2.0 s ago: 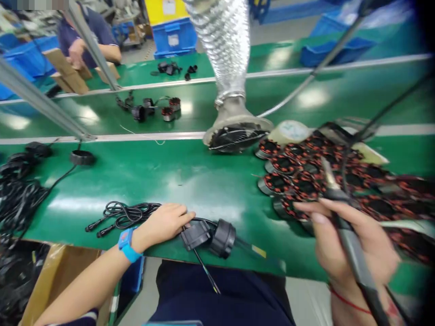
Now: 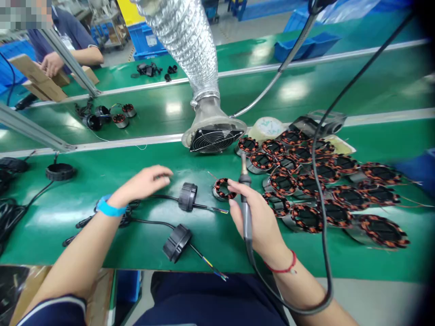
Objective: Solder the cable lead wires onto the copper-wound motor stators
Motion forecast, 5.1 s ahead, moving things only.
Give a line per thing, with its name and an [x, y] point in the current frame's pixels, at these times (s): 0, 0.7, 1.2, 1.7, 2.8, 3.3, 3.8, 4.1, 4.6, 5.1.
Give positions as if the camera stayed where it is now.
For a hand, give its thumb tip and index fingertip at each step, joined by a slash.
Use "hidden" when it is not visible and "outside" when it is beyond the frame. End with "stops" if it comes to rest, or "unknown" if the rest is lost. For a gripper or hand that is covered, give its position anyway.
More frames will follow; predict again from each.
soldering iron: [246, 206] [241, 197] [237, 197] [236, 195] [240, 191] [248, 204] [242, 201] [249, 201] [252, 198] [241, 196]
black cable with round cap: [187, 197] [187, 197] [187, 197] [187, 197] [201, 215] [197, 201] [198, 200] [208, 197] [209, 197] [198, 197]
thin silver solder wire: [119, 144] [151, 145] [169, 165] [162, 145] [165, 136] [143, 156] [147, 160] [173, 140] [175, 141] [170, 136]
left hand: [171, 179]/[173, 174] [191, 171]/[189, 175] [213, 183]/[205, 189] [213, 191]/[202, 197] [211, 204]/[214, 199] [190, 188]/[194, 192] [180, 165]/[186, 172] [215, 193]/[216, 199] [220, 195]/[220, 199] [210, 181]/[209, 188]
right hand: [231, 199]/[228, 183] [229, 196]/[226, 176] [219, 202]/[222, 180] [216, 202]/[220, 181] [226, 193]/[227, 172] [231, 202]/[233, 182] [222, 195]/[226, 176] [223, 196]/[234, 176] [225, 192]/[238, 174] [230, 191]/[231, 173]

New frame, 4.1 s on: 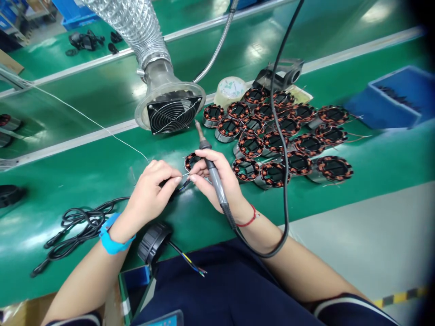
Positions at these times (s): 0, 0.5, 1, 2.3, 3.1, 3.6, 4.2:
soldering iron: [214, 177] [216, 173] [210, 173] [241, 182] [239, 182] [215, 169] [197, 173]
thin silver solder wire: [102, 128] [107, 130] [105, 124] [129, 137] [132, 138] [127, 136] [118, 131]
left hand: [181, 177]/[184, 183] [187, 177]/[189, 181] [177, 165]/[178, 172] stops
right hand: [190, 178]/[194, 154] [190, 173]/[198, 150] [199, 170]/[196, 150] [219, 177]/[211, 170] [219, 178]/[212, 168] [195, 163]/[194, 139] [187, 169]/[180, 152]

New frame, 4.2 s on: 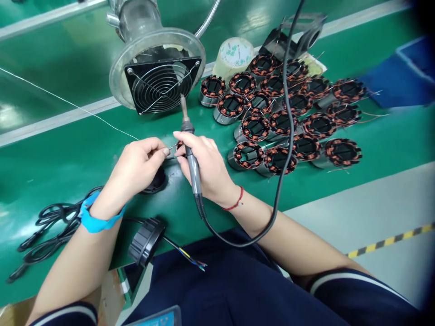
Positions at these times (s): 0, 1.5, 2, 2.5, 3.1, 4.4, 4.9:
soldering iron: [192, 163] [256, 187] [257, 202] [259, 201] [258, 201] [209, 165] [212, 167]
copper-wound motor stator: [182, 149] [192, 148] [192, 148] [192, 148] [192, 148] [192, 148] [188, 149]
thin silver solder wire: [83, 110] [92, 121] [107, 131] [109, 132] [111, 132] [99, 111] [100, 112]
left hand: [167, 151]/[167, 160] [173, 159]/[172, 169] [172, 159]/[173, 168] [172, 157]/[171, 168] [174, 157]/[172, 168] [180, 159]/[182, 161] [177, 161]/[178, 166]
right hand: [180, 158]/[171, 137] [225, 178]/[235, 162] [213, 192]/[218, 179] [216, 191]/[221, 178] [216, 191]/[220, 177] [190, 161]/[185, 134] [195, 160]/[186, 136]

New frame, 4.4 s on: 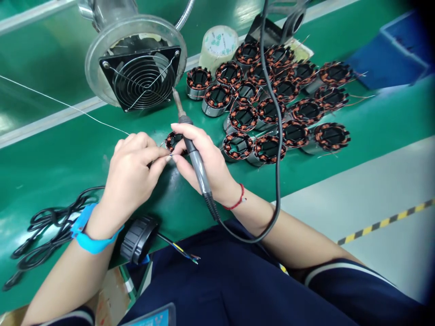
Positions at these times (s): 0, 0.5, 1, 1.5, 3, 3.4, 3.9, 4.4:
soldering iron: [195, 158] [199, 160] [200, 152] [249, 192] [202, 160] [181, 158] [188, 159] [190, 164]
black cable with round cap: hidden hidden [151, 180] [152, 181] [150, 180] [141, 179] [149, 183] [148, 177]
copper-wound motor stator: [175, 143] [175, 144] [176, 141] [180, 141] [175, 142] [171, 146] [177, 152] [177, 154]
thin silver solder wire: [78, 110] [80, 112] [89, 116] [97, 121] [74, 114] [35, 118] stops
left hand: [167, 154]/[170, 157] [165, 157]/[167, 162] [163, 153]/[166, 156] [164, 153]/[167, 156] [164, 152]/[166, 155] [142, 152]/[141, 146] [168, 158]/[163, 172] [170, 146]/[166, 154]
right hand: [177, 156]/[168, 128] [183, 154]/[170, 130] [180, 145]/[175, 125] [213, 187]/[208, 167] [184, 156]/[173, 136] [182, 159]/[158, 135] [185, 160]/[166, 137] [184, 163]/[166, 135]

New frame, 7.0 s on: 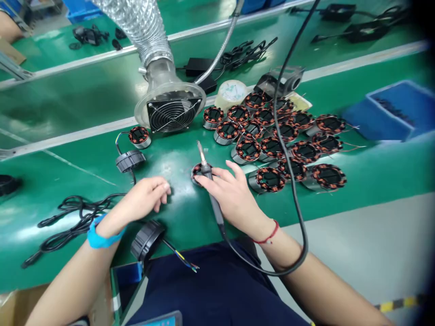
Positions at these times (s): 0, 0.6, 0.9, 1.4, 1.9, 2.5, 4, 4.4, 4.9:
soldering iron: [212, 195] [201, 190] [201, 188] [201, 187] [203, 186] [211, 180] [199, 201] [196, 199] [209, 192]
black cable with round cap: [148, 240] [148, 240] [148, 240] [148, 240] [148, 240] [151, 248] [146, 220] [151, 220] [157, 211]
copper-wound motor stator: [201, 175] [188, 184] [188, 184] [187, 183] [190, 182] [196, 175] stops
thin silver solder wire: [65, 160] [65, 160] [65, 160] [65, 160] [65, 160] [89, 165] [86, 178] [86, 171] [95, 155]
left hand: [170, 186]/[168, 197] [175, 198]/[174, 204] [181, 185]/[178, 193] [176, 176]/[171, 185] [181, 190]/[178, 198] [175, 247]/[179, 245] [153, 185]/[151, 191] [165, 196]/[163, 205] [179, 186]/[177, 192]
right hand: [212, 184]/[198, 177] [190, 196]/[183, 173] [189, 195]/[182, 174] [189, 194]/[183, 174] [189, 192]/[186, 170] [198, 187]/[194, 163] [173, 202]/[174, 175] [174, 201]/[178, 177] [192, 187]/[192, 167]

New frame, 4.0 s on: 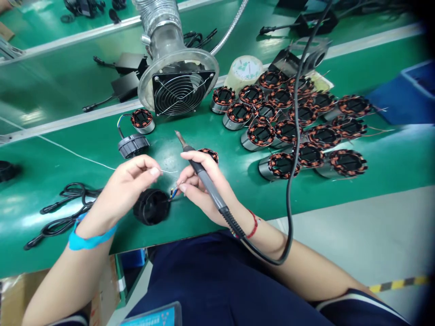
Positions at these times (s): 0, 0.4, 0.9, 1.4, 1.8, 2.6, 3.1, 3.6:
soldering iron: [209, 186] [207, 183] [222, 175] [269, 191] [264, 188] [261, 183] [228, 167] [215, 166]
black cable with round cap: [152, 206] [156, 206] [162, 197] [161, 191] stops
thin silver solder wire: [85, 158] [84, 149] [93, 131] [117, 140] [122, 143] [124, 145] [121, 142] [112, 139]
left hand: [159, 169]/[157, 176] [172, 181]/[169, 191] [187, 170]/[184, 177] [185, 160]/[184, 166] stops
right hand: [181, 187]/[182, 158] [182, 186]/[187, 159] [201, 171]/[203, 147] [233, 183]/[230, 169] [232, 182]/[228, 167] [235, 179]/[229, 165] [208, 159]/[204, 139] [195, 166]/[193, 144]

